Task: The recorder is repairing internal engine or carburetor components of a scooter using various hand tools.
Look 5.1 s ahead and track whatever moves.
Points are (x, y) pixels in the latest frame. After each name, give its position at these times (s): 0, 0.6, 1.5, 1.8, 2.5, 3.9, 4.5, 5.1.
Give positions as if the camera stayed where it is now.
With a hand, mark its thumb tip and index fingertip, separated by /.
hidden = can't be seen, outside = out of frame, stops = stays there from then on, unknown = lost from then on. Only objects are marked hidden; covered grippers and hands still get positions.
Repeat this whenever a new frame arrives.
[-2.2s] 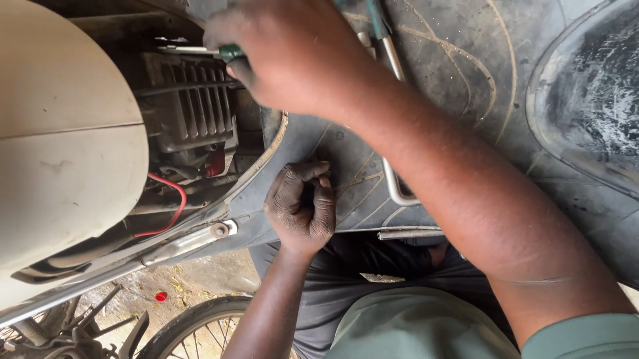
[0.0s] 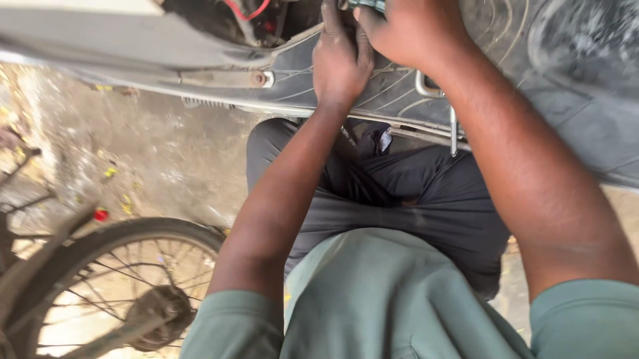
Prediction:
green-handled screwdriver: (351, 2) (341, 4) (335, 7) (325, 0) outside outside stops
left hand: (364, 21)/outside (327, 16)/outside (314, 27)/(320, 9) (303, 26)/(306, 2) (311, 16)/outside (326, 8)/outside outside outside
right hand: (364, 16)/(378, 3) (341, 26)/(333, 8) (330, 11)/outside (333, 12)/outside (339, 11)/outside (500, 60)/(512, 39) (504, 68)/(512, 57) (493, 77)/(501, 72)

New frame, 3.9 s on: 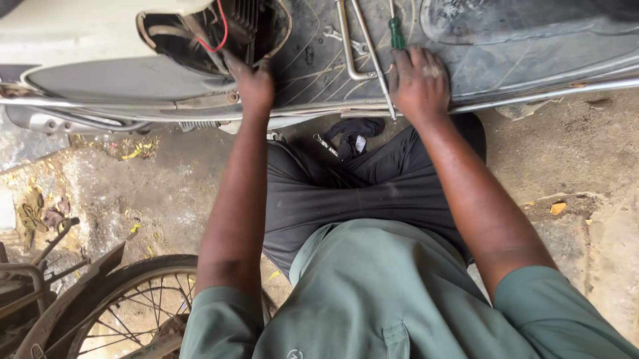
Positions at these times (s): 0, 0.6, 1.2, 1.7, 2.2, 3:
left hand: (266, 56)/(223, 49) (252, 39)/(232, 37) (259, 17)/outside (260, 76)/(254, 59) (150, 209)/(143, 183) outside/(83, 350)
right hand: (396, 66)/(397, 50) (395, 69)/(398, 60) (393, 79)/(397, 74) unknown

